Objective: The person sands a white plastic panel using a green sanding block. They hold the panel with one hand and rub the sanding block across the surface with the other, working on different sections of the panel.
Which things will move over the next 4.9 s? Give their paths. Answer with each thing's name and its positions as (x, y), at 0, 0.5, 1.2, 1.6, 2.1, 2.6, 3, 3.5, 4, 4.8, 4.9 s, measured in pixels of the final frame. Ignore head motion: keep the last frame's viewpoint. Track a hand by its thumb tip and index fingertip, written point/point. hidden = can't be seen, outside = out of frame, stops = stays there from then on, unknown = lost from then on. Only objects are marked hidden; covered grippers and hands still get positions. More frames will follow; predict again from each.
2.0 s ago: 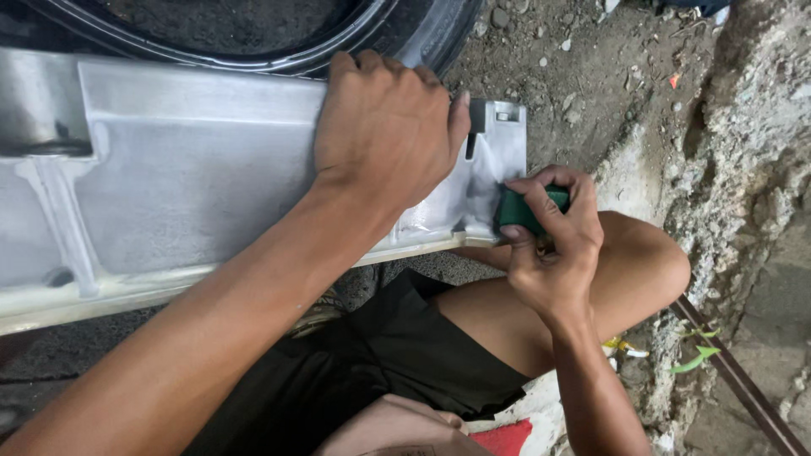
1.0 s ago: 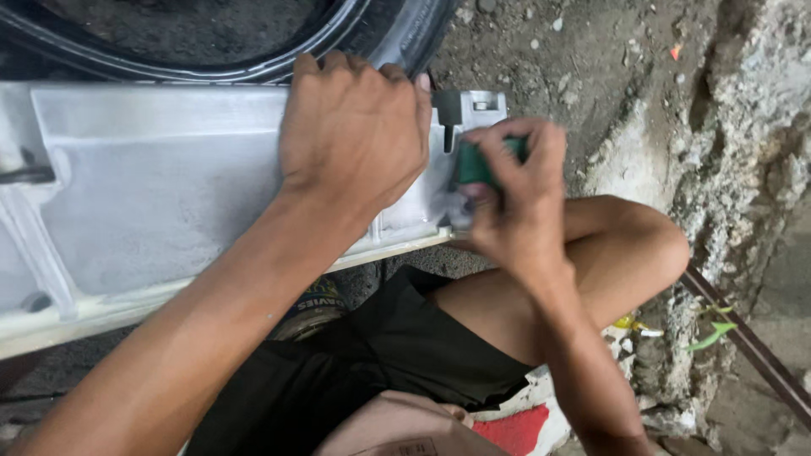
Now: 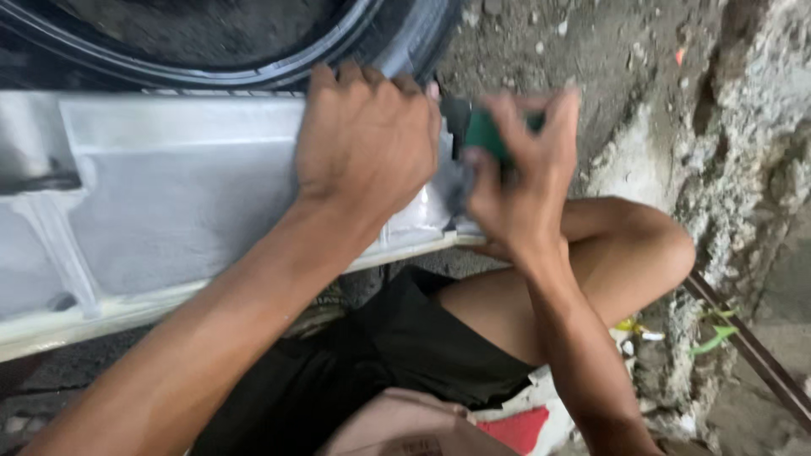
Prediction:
green sanding block: (498, 133) (492, 176) (481, 197) (424, 180) (471, 193) (433, 200) (451, 162) (474, 135) (485, 150) (494, 121) (500, 111)
left hand: (436, 90)/(393, 109) (427, 96)/(387, 111) (432, 92)/(391, 120) (362, 79)/(335, 117) (356, 101)/(344, 107) (358, 105)/(344, 102) (365, 90)/(348, 108) (470, 127)/(470, 72) (454, 123)/(473, 95) (474, 137)/(486, 75) (476, 156)/(494, 67)
right hand: (477, 172)/(487, 124) (479, 176)/(479, 127) (466, 212)/(474, 164) (433, 204)/(417, 151) (446, 217)/(436, 169) (425, 216)/(422, 163) (444, 177)/(453, 124) (511, 143)/(484, 90) (510, 182)/(479, 109) (499, 150)/(505, 77) (500, 139)/(515, 68)

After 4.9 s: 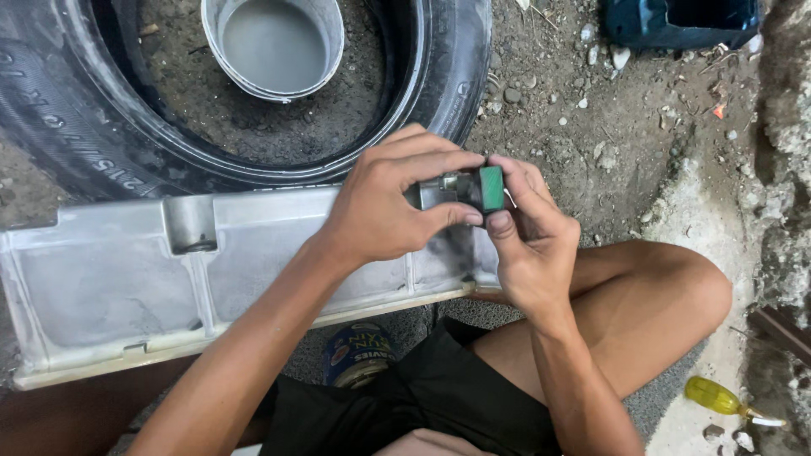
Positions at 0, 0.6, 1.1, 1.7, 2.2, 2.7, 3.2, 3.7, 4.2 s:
green sanding block: (487, 191) (477, 188) (485, 205) (435, 242) (439, 269) (435, 223) (435, 267) (426, 219) (421, 269)
left hand: (473, 223)/(476, 163) (475, 218)/(479, 158) (474, 207)/(481, 173) (395, 178)/(389, 177) (396, 170)/(392, 167) (359, 159)/(341, 167) (362, 178)/(353, 174) (364, 173)/(356, 173) (358, 171)/(349, 175)
right hand: (487, 211)/(497, 160) (484, 208)/(487, 151) (476, 225)/(487, 169) (445, 272)/(420, 226) (440, 274)/(418, 233) (440, 253)/(418, 211) (440, 266)/(412, 223) (426, 256)/(409, 219) (431, 272)/(403, 235)

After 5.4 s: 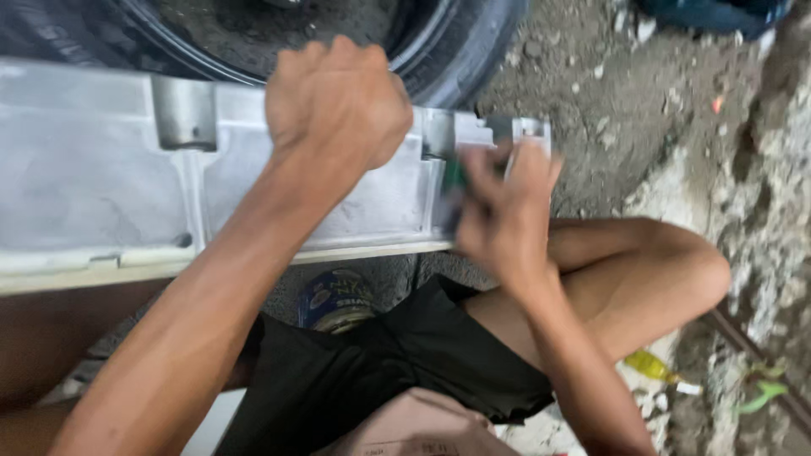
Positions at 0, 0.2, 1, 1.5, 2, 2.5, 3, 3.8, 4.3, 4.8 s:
green sanding block: (466, 177) (465, 179) (474, 201) (509, 133) (465, 158) (463, 96) (425, 122) (450, 146) (411, 145) (407, 101)
left hand: (379, 92)/(361, 95) (386, 84)/(361, 81) (374, 68)/(345, 85) (398, 54)/(337, 81) (330, 38)/outside (230, 73)/outside (335, 156)/(271, 88) (347, 151)/(269, 88) (341, 157)/(262, 106) (349, 150)/(267, 98)
right hand: (463, 196)/(454, 146) (466, 193)/(466, 142) (477, 227)/(457, 175) (504, 170)/(496, 100) (469, 192)/(451, 130) (465, 132)/(451, 65) (412, 165)/(398, 97) (441, 177)/(439, 126) (411, 163)/(416, 132) (402, 148)/(407, 118)

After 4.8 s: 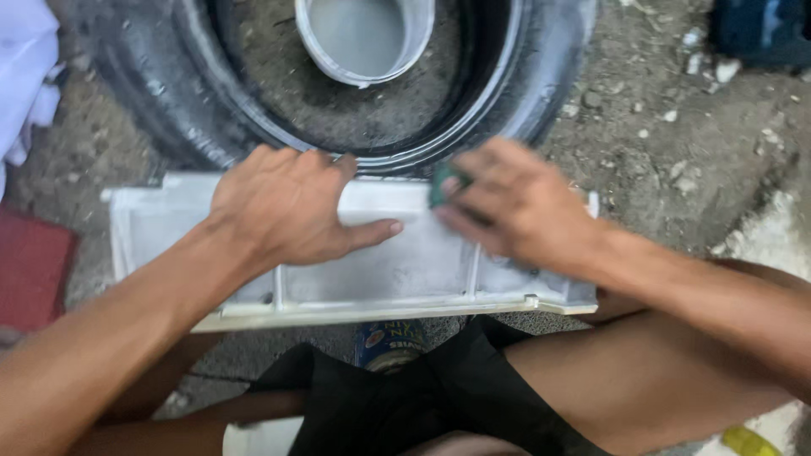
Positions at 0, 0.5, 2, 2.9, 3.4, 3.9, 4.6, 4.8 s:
green sanding block: (452, 187) (453, 205) (325, 197) (493, 177) (490, 178) (477, 176) (401, 181) (357, 177)
left hand: (401, 229)/(339, 181) (384, 212)/(336, 172) (279, 152)/(219, 180) (278, 157)/(219, 196) (272, 155)/(215, 200) (271, 158)/(204, 207) (280, 156)/(234, 173) (285, 156)/(243, 161)
right hand: (447, 226)/(453, 202) (450, 240)/(455, 203) (335, 231)/(325, 198) (494, 200)/(495, 177) (479, 199)/(477, 179) (467, 205)/(466, 190) (395, 212)/(391, 191) (359, 208)/(355, 186)

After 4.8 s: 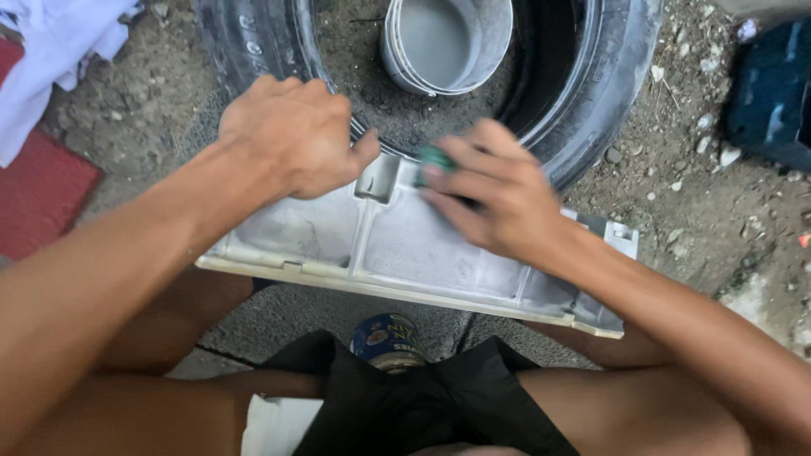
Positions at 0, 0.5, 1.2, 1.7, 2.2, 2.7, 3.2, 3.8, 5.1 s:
white plastic panel: (428, 238) (431, 240) (431, 236) (430, 240) (433, 240) (436, 233) (442, 232) (442, 228) (419, 234)
green sanding block: (440, 171) (407, 154) (420, 181) (414, 196) (412, 191) (403, 200) (389, 233) (404, 243) (488, 217)
left hand: (374, 137)/(323, 135) (375, 135)/(327, 132) (375, 138)/(327, 123) (376, 140)/(328, 126) (377, 138)/(327, 128) (380, 140)/(330, 123) (382, 137)/(336, 118) (385, 139)/(340, 116) (370, 143)/(312, 133)
right hand: (433, 200)/(437, 179) (411, 189)/(413, 168) (412, 196)/(420, 189) (409, 201)/(416, 199) (418, 226)/(402, 212) (408, 242)/(398, 225) (406, 259)/(377, 233) (428, 268)/(401, 251) (451, 246)/(450, 227)

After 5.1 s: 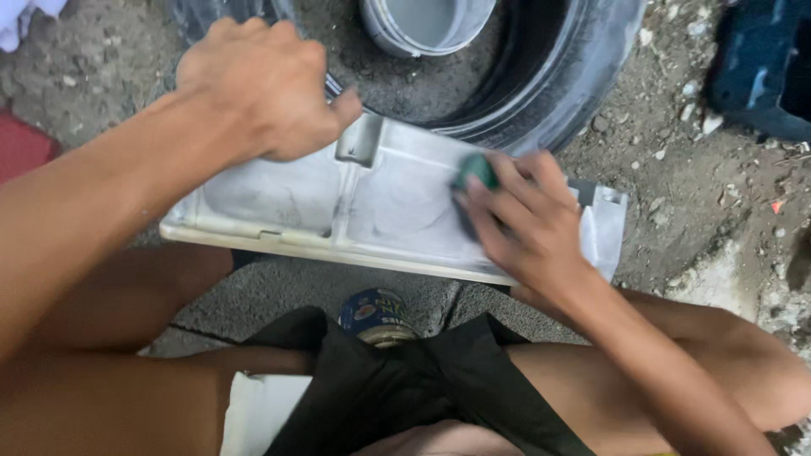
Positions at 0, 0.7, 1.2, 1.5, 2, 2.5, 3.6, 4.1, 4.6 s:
white plastic panel: (405, 200) (416, 200) (417, 201) (416, 199) (406, 199) (391, 199) (431, 203) (441, 201) (432, 200)
green sanding block: (478, 177) (393, 179) (381, 190) (393, 200) (489, 241) (455, 238) (728, 120) (720, 120) (710, 118)
left hand: (351, 100)/(287, 92) (352, 94)/(295, 82) (355, 97)/(294, 84) (355, 96)/(293, 77) (350, 94)/(281, 85) (324, 97)/(266, 98) (477, 269)/(515, 216) (489, 272)/(516, 218) (480, 293)/(503, 240)
right hand: (439, 210)/(438, 188) (377, 198)/(387, 190) (375, 189)/(385, 193) (414, 230)/(407, 212) (494, 277)/(479, 251) (464, 289)/(452, 264) (708, 138)/(733, 118) (701, 145)/(721, 114) (700, 156)/(712, 124)

